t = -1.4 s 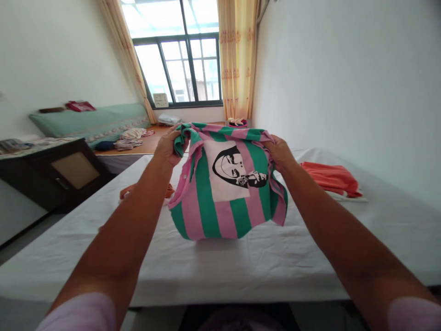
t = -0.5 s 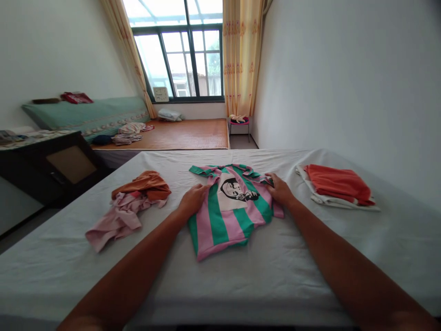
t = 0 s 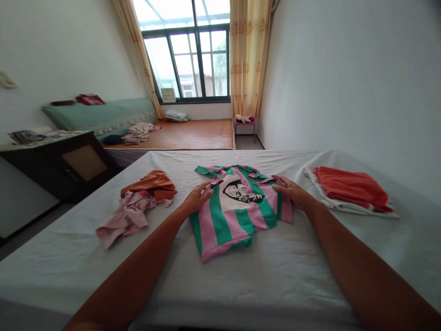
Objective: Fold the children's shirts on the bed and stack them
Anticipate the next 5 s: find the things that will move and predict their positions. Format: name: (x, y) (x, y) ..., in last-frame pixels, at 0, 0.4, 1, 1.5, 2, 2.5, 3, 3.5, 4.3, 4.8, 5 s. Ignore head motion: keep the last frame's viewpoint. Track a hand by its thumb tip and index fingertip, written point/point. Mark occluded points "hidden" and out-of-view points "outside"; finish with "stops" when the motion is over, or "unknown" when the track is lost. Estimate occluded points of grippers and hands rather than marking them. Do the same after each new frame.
green and pink striped shirt: (238, 204) (236, 200) (235, 199) (234, 199) (234, 207) (238, 194) (235, 197) stops
left hand: (212, 192)/(213, 183) (199, 195)/(205, 193) (200, 193)/(205, 190) (208, 245)/(217, 237) (196, 234)/(200, 234) (204, 188)/(206, 190) (196, 208)/(203, 195) (197, 192)/(197, 192) (204, 190)/(205, 188) (202, 213)/(208, 202) (203, 199)/(205, 196)
right hand: (272, 186)/(270, 176) (277, 196)/(272, 191) (286, 188)/(280, 181) (274, 208)/(262, 208) (280, 215)/(275, 216) (278, 189)/(276, 194) (281, 195)/(282, 197) (287, 181)/(284, 178) (278, 190)/(277, 191) (278, 197)/(279, 197) (276, 198)/(277, 198)

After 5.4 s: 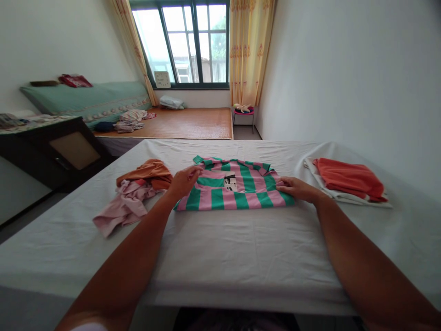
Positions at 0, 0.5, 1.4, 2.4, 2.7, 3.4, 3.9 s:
left hand: (200, 174)/(204, 171) (186, 198)/(181, 201) (188, 169)/(190, 165) (199, 136)/(197, 136) (204, 132)/(203, 135) (203, 193)/(209, 189) (201, 172)/(200, 174)
right hand: (276, 189)/(277, 190) (277, 188)/(275, 189) (256, 173)/(260, 162) (258, 158)/(259, 160) (262, 152)/(261, 154) (269, 165)/(269, 167) (272, 163)/(272, 164)

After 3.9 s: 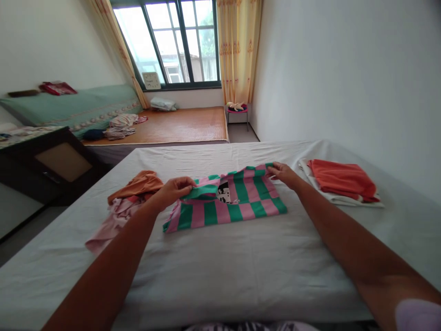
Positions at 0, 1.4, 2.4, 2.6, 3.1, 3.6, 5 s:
left hand: (194, 188)/(194, 188) (206, 201)/(202, 190) (199, 199)/(194, 189) (198, 199)/(194, 189) (198, 198)/(195, 189) (197, 199)/(198, 190) (187, 192)/(187, 180)
right hand: (267, 169)/(266, 170) (263, 185)/(262, 177) (251, 173)/(249, 167) (263, 169)/(264, 164) (275, 215)/(264, 203) unknown

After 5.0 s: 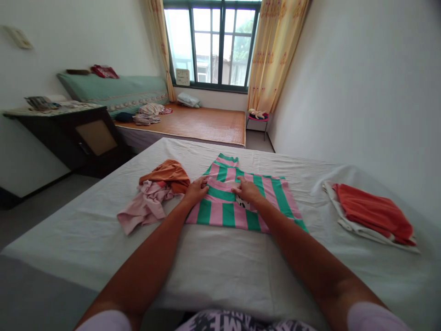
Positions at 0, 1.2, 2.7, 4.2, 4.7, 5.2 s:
left hand: (208, 188)/(210, 176) (212, 185)/(212, 183) (226, 191)/(225, 194) (216, 164)/(214, 163) (224, 160)/(225, 159) (216, 199)/(215, 199)

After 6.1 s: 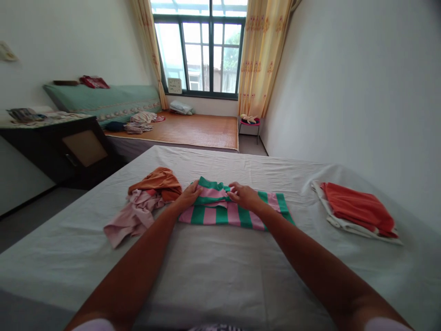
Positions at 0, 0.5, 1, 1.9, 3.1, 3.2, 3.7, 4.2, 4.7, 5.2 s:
green and pink striped shirt: (234, 208) (234, 209) (237, 207) (237, 205) (220, 204) (214, 204) (208, 203) (213, 203) stops
left hand: (204, 188)/(207, 184) (199, 186)/(200, 174) (218, 201)/(220, 192) (218, 200)/(221, 191) (211, 191)/(216, 188) (202, 183)/(207, 184) (197, 190)/(201, 176) (211, 198)/(212, 189) (207, 196)/(209, 188) (206, 195)/(209, 188)
right hand: (230, 193)/(230, 187) (229, 195)/(227, 192) (230, 201)/(233, 189) (281, 195)/(285, 199) (226, 183)/(226, 181) (211, 182)/(212, 182) (217, 191)/(214, 191) (218, 200)/(220, 190) (218, 205)/(214, 199) (226, 193)/(228, 192)

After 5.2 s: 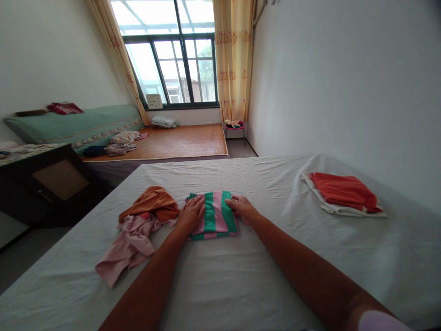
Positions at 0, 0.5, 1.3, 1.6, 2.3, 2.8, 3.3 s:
green and pink striped shirt: (214, 215) (222, 213) (338, 172) (342, 187) stops
rust-orange shirt: (152, 203) (152, 203) (152, 203) (152, 203) (152, 203) (156, 205) (229, 182)
left hand: (204, 207)/(205, 200) (204, 204)/(206, 197) (207, 209)/(209, 204) (207, 210)/(210, 204) (191, 206)/(198, 201) (156, 195)/(155, 201) (243, 182)/(242, 178)
right hand: (224, 201)/(225, 200) (238, 197)/(236, 194) (352, 175)/(356, 173) unknown

